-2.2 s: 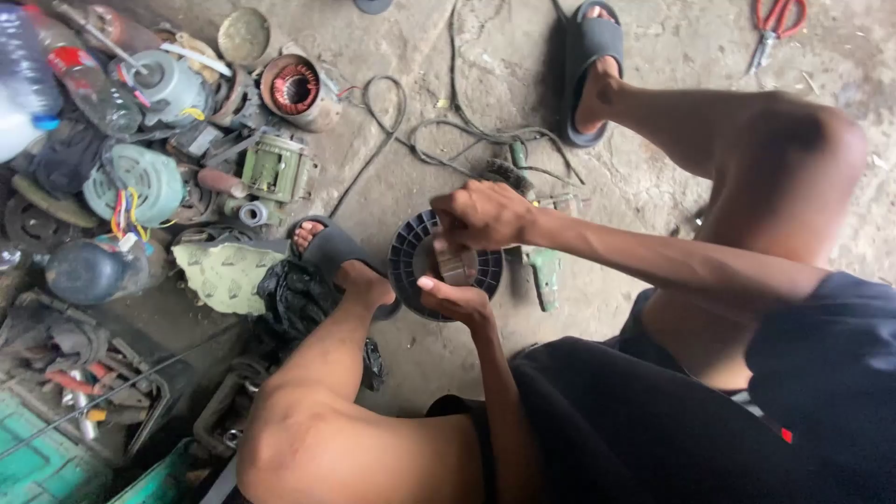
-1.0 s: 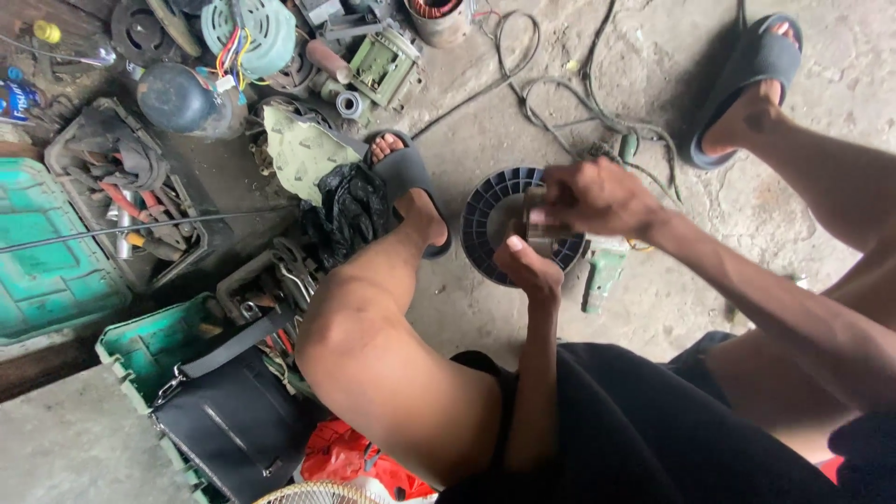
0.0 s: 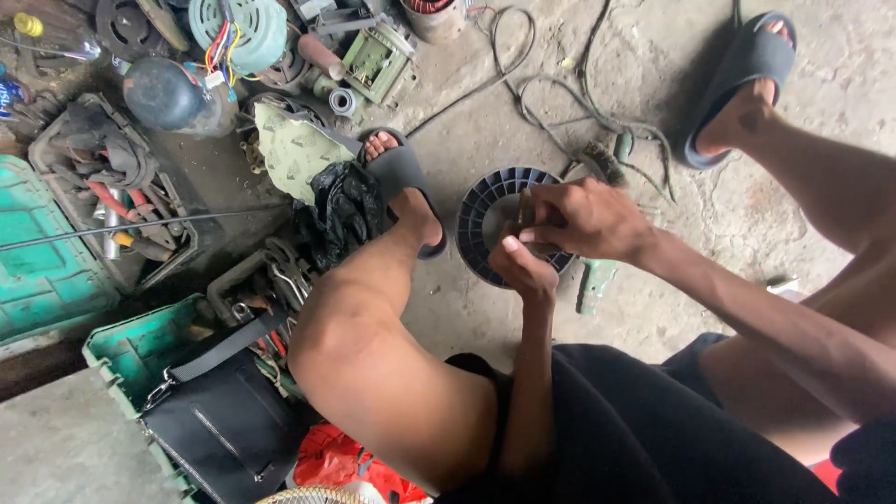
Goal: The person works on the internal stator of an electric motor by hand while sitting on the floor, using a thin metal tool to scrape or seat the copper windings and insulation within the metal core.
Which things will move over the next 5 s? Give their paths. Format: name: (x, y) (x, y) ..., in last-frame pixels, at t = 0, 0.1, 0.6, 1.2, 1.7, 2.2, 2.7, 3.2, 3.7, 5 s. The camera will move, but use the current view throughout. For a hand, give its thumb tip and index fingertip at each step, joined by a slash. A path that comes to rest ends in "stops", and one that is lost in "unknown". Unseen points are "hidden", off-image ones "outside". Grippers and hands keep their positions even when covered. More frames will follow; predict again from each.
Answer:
left hand: (505, 238)/(539, 228) (504, 238)/(535, 230) (500, 239)/(533, 227) (503, 234)/(533, 223) (504, 241)/(538, 245) stops
right hand: (531, 238)/(546, 222) (541, 202)/(551, 188) (527, 220)/(545, 210) (534, 194)/(552, 186) (537, 203)/(548, 191) (532, 220)/(547, 209) (531, 226)/(546, 219) (539, 198)/(554, 192) (533, 199)/(551, 194) (529, 205)/(543, 195)

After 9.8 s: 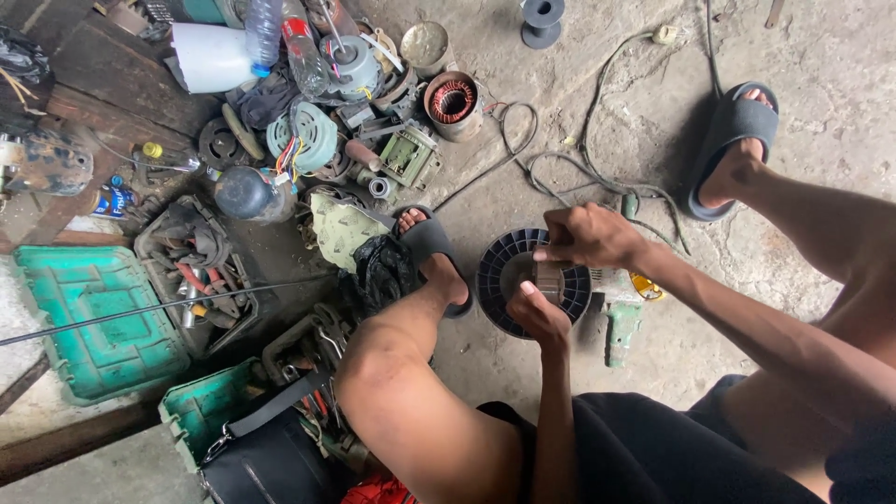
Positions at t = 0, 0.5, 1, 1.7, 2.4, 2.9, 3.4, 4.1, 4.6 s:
thin gray abrasive strip: (542, 251) (536, 252) (539, 254) (539, 255) (537, 251) (528, 257) (529, 261) (551, 236) (581, 268)
right hand: (537, 255)/(560, 247) (530, 257)/(551, 257) (533, 270)/(550, 257) (530, 272)/(546, 260) (530, 256)/(551, 245) (522, 265)/(539, 255) (522, 269)/(539, 262) (541, 239)/(561, 230) (595, 301)/(579, 239)

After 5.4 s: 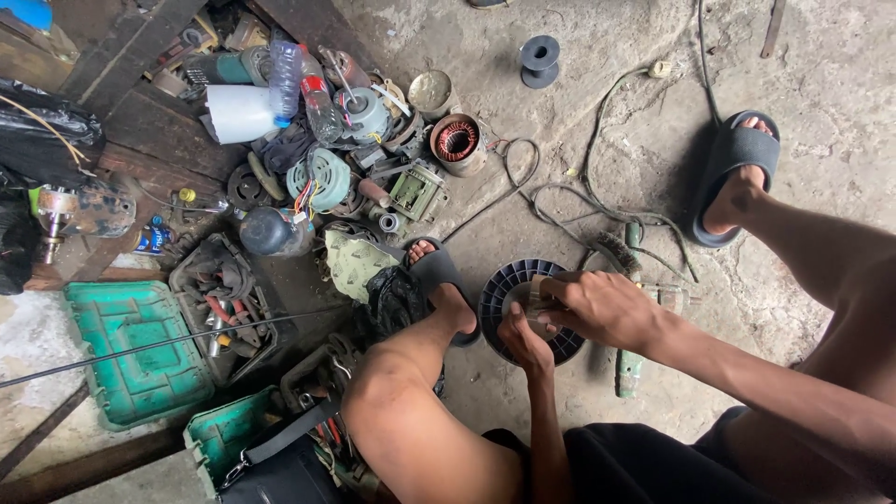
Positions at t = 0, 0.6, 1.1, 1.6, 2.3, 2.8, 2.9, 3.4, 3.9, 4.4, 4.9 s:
laminated metal stator core: (540, 301) (537, 305) (539, 302) (537, 299) (537, 302) (536, 301) (534, 299) (534, 307) (530, 303) (523, 305) (522, 305)
thin gray abrasive strip: (543, 300) (529, 301) (531, 314) (524, 310) (531, 314) (533, 314) (528, 309) (526, 319) (518, 315) (511, 312) (511, 311)
left hand: (512, 300)/(549, 319) (501, 301)/(544, 310) (490, 309)/(538, 307) (490, 308)/(535, 306) (495, 307)/(533, 316) (493, 301)/(534, 322) (496, 301)/(533, 320) (481, 310)/(521, 317) (477, 316)/(522, 319) (468, 319)/(516, 321) (469, 312)/(512, 318)
right hand: (541, 306)/(560, 301) (533, 312)/(534, 301) (549, 315)/(548, 312) (538, 313)/(540, 311) (547, 322)/(553, 324) (554, 325)/(560, 323) (542, 325)/(547, 321) (542, 332)/(544, 328) (535, 323)/(534, 320) (531, 320)/(529, 316) (531, 317)/(530, 312)

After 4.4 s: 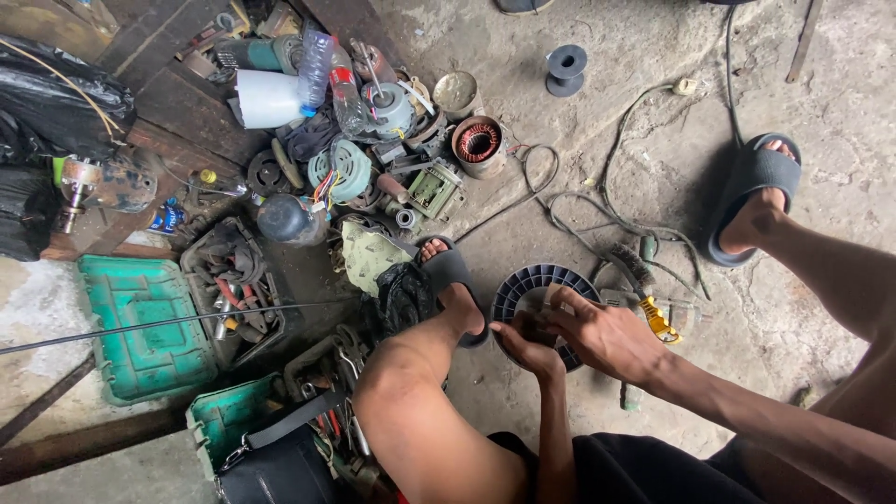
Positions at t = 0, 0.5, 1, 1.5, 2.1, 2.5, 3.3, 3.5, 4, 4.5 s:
left hand: (488, 323)/(537, 329) (490, 316)/(533, 325) (495, 315)/(539, 324) (493, 313)/(538, 331) (498, 313)/(542, 326) (499, 315)/(544, 322) (497, 315)/(540, 320) (499, 313)/(543, 317) (504, 315)/(546, 327) (491, 322)/(524, 314)
right hand: (555, 329)/(552, 325) (555, 326)/(554, 321) (555, 325)/(548, 319) (560, 332)/(556, 326) (562, 331)/(564, 327) (570, 339)/(567, 334) (558, 335)/(556, 330) stops

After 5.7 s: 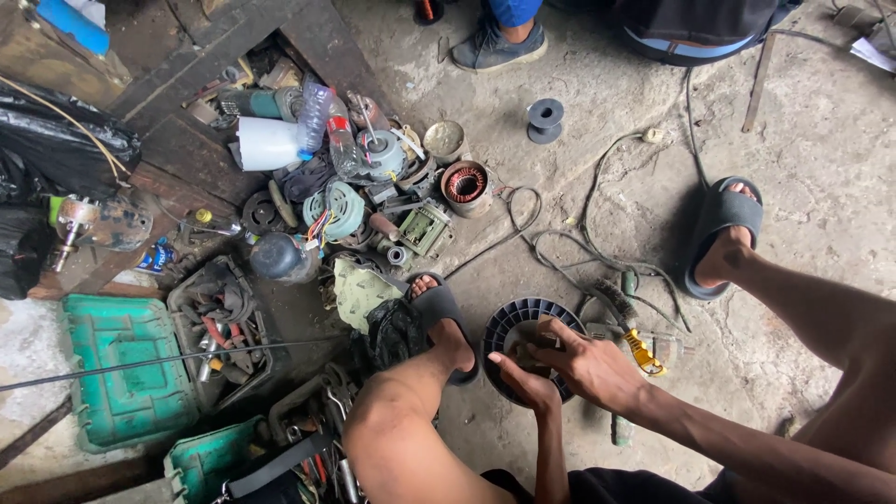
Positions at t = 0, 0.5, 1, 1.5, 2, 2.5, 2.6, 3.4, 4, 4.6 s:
thin gray abrasive strip: (529, 351) (531, 349) (536, 335) (536, 338) (536, 337) (530, 341) (532, 342) (535, 350) (556, 332) (574, 302)
right hand: (543, 360)/(531, 357) (568, 359)/(535, 349) (553, 349)/(538, 331) (552, 350)/(553, 347) (555, 363)/(550, 352) (543, 354)/(546, 352) (545, 357)/(543, 357) (551, 365)/(551, 362) (563, 345)/(564, 338) (581, 298)/(567, 300)

